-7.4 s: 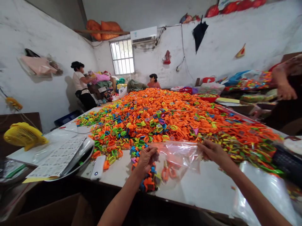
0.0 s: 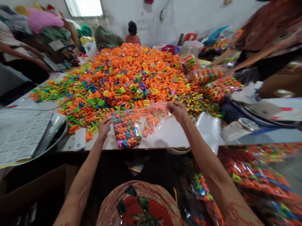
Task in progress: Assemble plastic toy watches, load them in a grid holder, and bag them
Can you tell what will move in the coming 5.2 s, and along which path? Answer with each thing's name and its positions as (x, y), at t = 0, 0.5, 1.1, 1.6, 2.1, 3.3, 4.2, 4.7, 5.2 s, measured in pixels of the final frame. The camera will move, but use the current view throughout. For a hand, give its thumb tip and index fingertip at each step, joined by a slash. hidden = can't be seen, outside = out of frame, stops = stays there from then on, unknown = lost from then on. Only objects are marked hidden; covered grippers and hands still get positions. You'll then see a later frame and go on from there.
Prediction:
clear plastic bag: (140, 118) (145, 119) (157, 113) (151, 110) (151, 110) (151, 110) (151, 111) (151, 112) (139, 105)
blue toy watch: hidden hidden (102, 129) (99, 124) (108, 121) (111, 121) hidden hidden hidden
left hand: (114, 119)/(113, 120) (117, 109)/(112, 117) (112, 131)/(112, 133) (109, 128)/(105, 129) (114, 125)/(113, 124) unknown
right hand: (166, 103)/(169, 106) (169, 105)/(169, 108) (169, 108)/(171, 104) (118, 118)/(119, 116) (122, 116)/(123, 117) (124, 118)/(124, 120) (155, 118)/(157, 119) (144, 113)/(144, 115) (144, 98)/(149, 106)

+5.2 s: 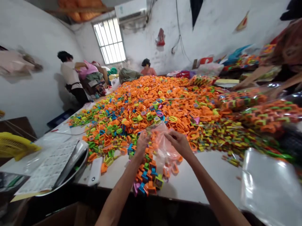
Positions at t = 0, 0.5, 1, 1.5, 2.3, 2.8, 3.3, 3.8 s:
clear plastic bag: (159, 139) (158, 141) (156, 137) (156, 139) (148, 139) (146, 136) (139, 135) (131, 126)
right hand: (165, 133)/(171, 141) (162, 136)/(164, 134) (166, 137)/(166, 135) (170, 136)/(170, 135) (158, 137)/(160, 139) (163, 140)/(161, 139) (154, 129)/(159, 129) (145, 132)/(148, 133)

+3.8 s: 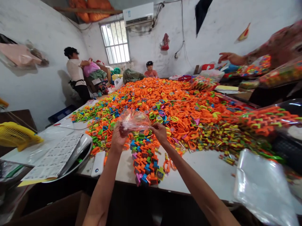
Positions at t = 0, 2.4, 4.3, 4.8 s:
clear plastic bag: (136, 121) (139, 133) (142, 161) (140, 164)
grid holder filled with colorful toy watches: (146, 161) (145, 162) (150, 192) (144, 194)
right hand: (149, 127)/(151, 128) (153, 150)/(152, 150) unknown

